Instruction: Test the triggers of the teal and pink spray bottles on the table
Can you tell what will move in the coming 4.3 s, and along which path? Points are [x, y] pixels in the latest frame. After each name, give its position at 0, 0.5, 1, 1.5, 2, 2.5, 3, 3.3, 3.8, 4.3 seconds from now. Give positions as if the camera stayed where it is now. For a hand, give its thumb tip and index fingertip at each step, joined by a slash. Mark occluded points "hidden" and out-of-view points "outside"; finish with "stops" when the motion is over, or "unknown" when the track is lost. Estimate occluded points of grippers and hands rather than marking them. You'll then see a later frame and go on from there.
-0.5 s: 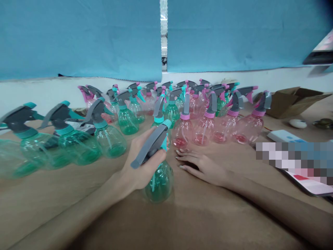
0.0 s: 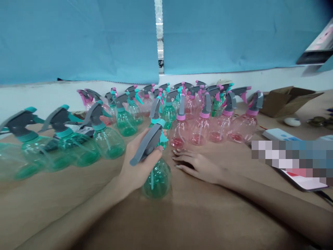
teal spray bottle with grey head: [155, 165] [151, 165] [117, 168] [129, 147] [131, 135] [131, 132] stops
teal spray bottle with grey head: [155, 117] [155, 117] [155, 117] [155, 117] [155, 117] [155, 117] [151, 134] [154, 133] [150, 152] [150, 182]
left hand: [159, 147]/[158, 148] [157, 146]/[158, 139] [129, 152]/[124, 135] [103, 182]/[107, 170] [111, 183]/[118, 175] [112, 184]/[117, 176] [117, 182]/[124, 176] [126, 174]/[133, 169] [135, 160]/[135, 154] [165, 157]/[161, 141]
right hand: [179, 168]/[172, 161] [169, 183]/[163, 159] [103, 196]/[126, 163] [119, 158]/[133, 139] [124, 142]/[137, 130] [128, 146]/[134, 126] [155, 138]/[163, 122] [148, 136]/[161, 122] [145, 159]/[160, 143] [143, 212]/[156, 163]

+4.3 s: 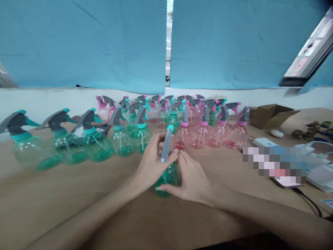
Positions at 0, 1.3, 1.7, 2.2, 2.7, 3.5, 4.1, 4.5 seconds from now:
left hand: [176, 150]/[172, 139] [172, 152]/[172, 150] [172, 151]/[174, 147] [173, 151]/[175, 144] [173, 151]/[174, 146] [173, 150]/[175, 142] [174, 149]/[175, 143] [172, 149]/[173, 149]
right hand: [158, 191]/[167, 157] [180, 185]/[172, 161] [179, 177]/[173, 161] stops

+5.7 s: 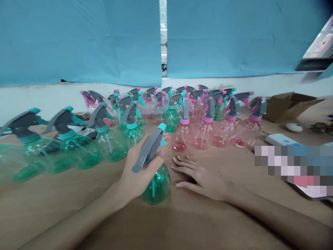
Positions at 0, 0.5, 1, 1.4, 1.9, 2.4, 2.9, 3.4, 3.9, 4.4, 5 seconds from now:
left hand: [161, 153]/[162, 150] [163, 153]/[164, 146] [163, 152]/[164, 147] [163, 153]/[165, 146] [162, 152]/[165, 145] [160, 154]/[163, 153] [163, 151]/[163, 147] [163, 151]/[166, 141] [162, 151]/[165, 145] stops

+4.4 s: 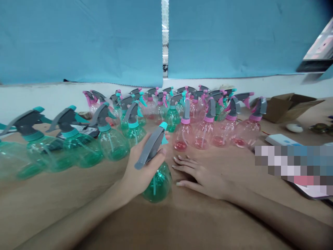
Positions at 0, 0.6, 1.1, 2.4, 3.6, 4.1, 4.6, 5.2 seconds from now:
teal spray bottle with grey head: [156, 167] [156, 167] [155, 168] [157, 166] [155, 167] [156, 167] [157, 167] [159, 161]
left hand: [164, 149]/[167, 143] [164, 151]/[168, 143] [161, 151]/[165, 149] [164, 151]/[167, 140] [164, 148]/[165, 147] [162, 150]/[166, 138] [163, 150]/[166, 140] [169, 141]/[163, 129]

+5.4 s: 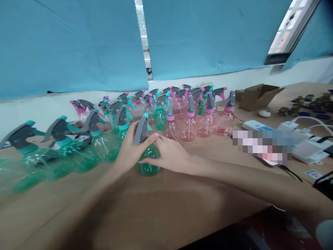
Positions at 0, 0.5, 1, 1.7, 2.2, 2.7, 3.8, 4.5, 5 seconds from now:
teal spray bottle with grey head: [148, 149] [151, 137] [149, 132] [148, 126] stops
pink spray bottle with grey head: [171, 125] [171, 125] [171, 125] [171, 125] [170, 126] [175, 142] [154, 154] stops
left hand: [154, 135]/[146, 122] [137, 158]/[133, 146] [140, 164]/[142, 157] [149, 159]/[151, 154] [162, 148]/[163, 144] [177, 135]/[168, 121] [160, 141]/[163, 137] [159, 141]/[162, 139] [161, 140]/[164, 132]
right hand: [141, 161]/[147, 140] [147, 142]/[153, 128] [148, 137]/[152, 127] [174, 128]/[174, 125] [164, 130]/[173, 118] [170, 147]/[178, 138] [178, 168]/[173, 151] [174, 164]/[169, 151] [175, 164]/[170, 150]

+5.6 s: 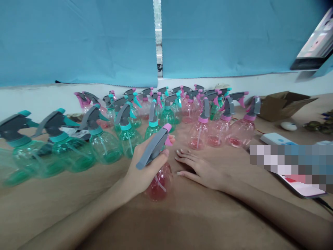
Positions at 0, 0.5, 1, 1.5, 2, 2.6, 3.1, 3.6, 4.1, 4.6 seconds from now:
left hand: [167, 149]/[173, 138] [167, 150]/[172, 139] [164, 152]/[168, 154] [164, 149]/[166, 148] [168, 149]/[168, 134] [164, 150]/[168, 139] [163, 151]/[167, 140] [163, 151]/[166, 142] [163, 155]/[164, 151] [165, 153]/[168, 140]

